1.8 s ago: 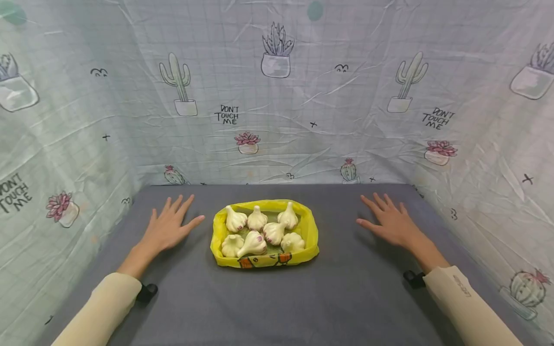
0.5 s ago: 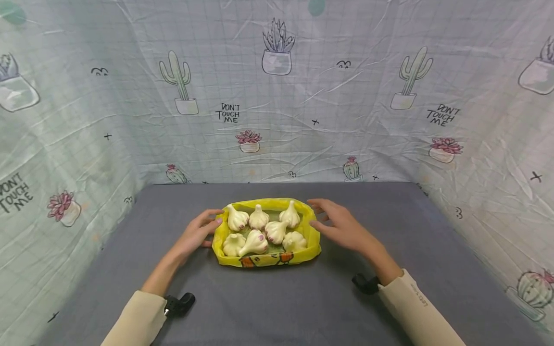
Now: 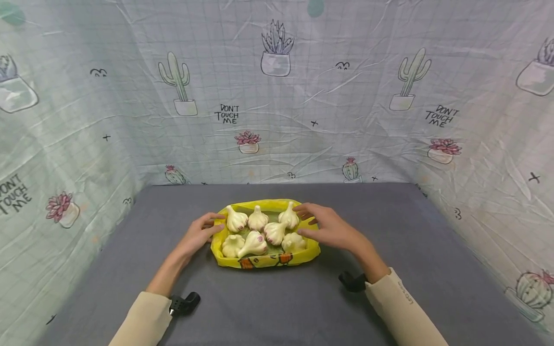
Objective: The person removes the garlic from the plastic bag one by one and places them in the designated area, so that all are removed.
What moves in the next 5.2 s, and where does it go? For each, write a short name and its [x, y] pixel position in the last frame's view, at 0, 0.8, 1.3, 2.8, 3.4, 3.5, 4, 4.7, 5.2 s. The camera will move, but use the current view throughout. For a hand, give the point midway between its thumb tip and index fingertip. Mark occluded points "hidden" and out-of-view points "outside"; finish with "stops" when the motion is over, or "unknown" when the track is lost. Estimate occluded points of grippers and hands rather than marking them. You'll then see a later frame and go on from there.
white garlic bulb: [293, 243] [293, 243] [293, 243] [291, 240] [299, 230] [301, 226] [318, 211] [341, 198] [345, 198]
right hand: [294, 222] [288, 227] [289, 231] [283, 242] [291, 227] [294, 223] [313, 207] [339, 193] [343, 191]

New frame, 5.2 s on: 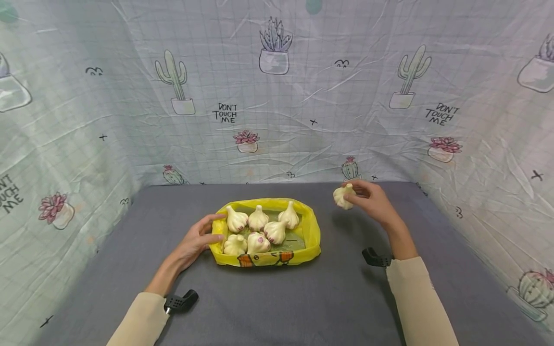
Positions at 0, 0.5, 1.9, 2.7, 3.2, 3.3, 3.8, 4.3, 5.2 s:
white garlic bulb: [345, 197] [346, 200] [338, 209] [338, 214] stops
right hand: [342, 191] [344, 193] [335, 204] [333, 210] [334, 211] [334, 211] [333, 211] [335, 207] [327, 195]

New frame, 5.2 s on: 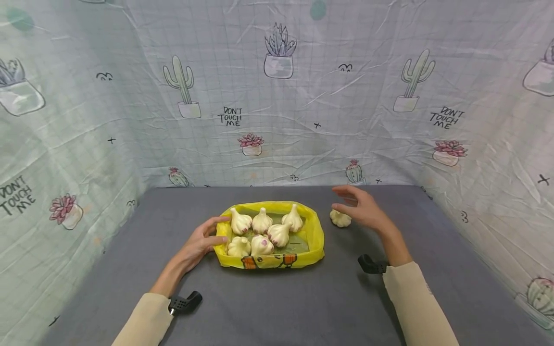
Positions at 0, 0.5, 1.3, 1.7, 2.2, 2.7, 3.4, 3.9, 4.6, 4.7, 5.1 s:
white garlic bulb: [293, 221] [293, 221] [293, 221] [293, 221] [290, 221] [288, 222] [284, 223] [286, 219] [293, 209] [295, 207] [309, 205]
right hand: [331, 198] [321, 199] [301, 200] [293, 207] [286, 210] [282, 215] [278, 226] [277, 222] [285, 209] [288, 207] [303, 204]

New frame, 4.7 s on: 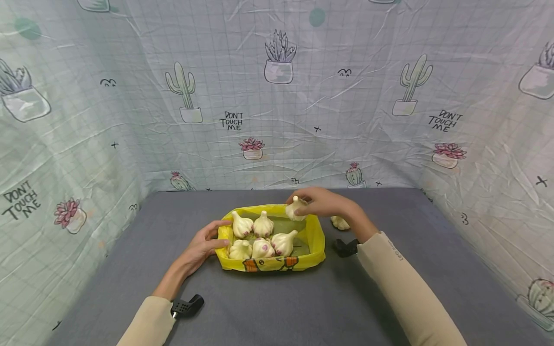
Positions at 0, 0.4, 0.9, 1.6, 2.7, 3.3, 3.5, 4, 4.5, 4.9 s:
white garlic bulb: [296, 210] [310, 207] [330, 208] [351, 206] [363, 204] [369, 207] [371, 209] [370, 214] [367, 217] [368, 218]
right hand: [289, 210] [304, 207] [323, 206] [347, 203] [360, 200] [365, 202] [367, 204] [367, 208] [364, 214] [364, 215]

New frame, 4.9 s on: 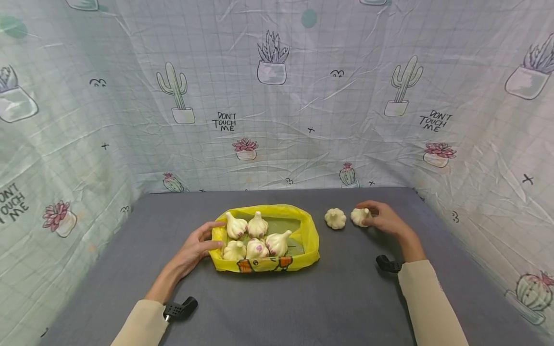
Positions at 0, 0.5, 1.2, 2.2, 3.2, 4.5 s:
right hand: [358, 215] [356, 215] [355, 215] [354, 215] [356, 212] [348, 199]

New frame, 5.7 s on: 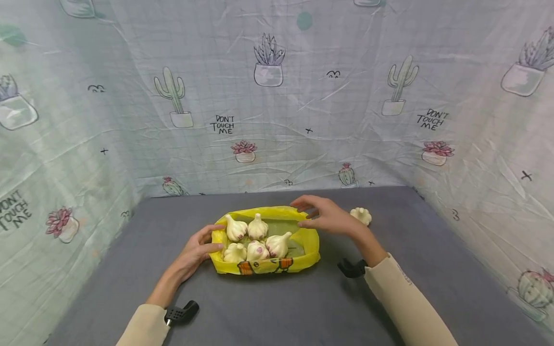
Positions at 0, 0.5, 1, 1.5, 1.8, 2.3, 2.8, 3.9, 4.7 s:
white garlic bulb: [278, 245] [278, 245] [277, 244] [275, 241] [275, 241] [275, 244] [278, 241] [298, 219] [333, 211]
right hand: [293, 216] [277, 224] [282, 235] [276, 231] [271, 233] [267, 237] [268, 236] [289, 216] [328, 206]

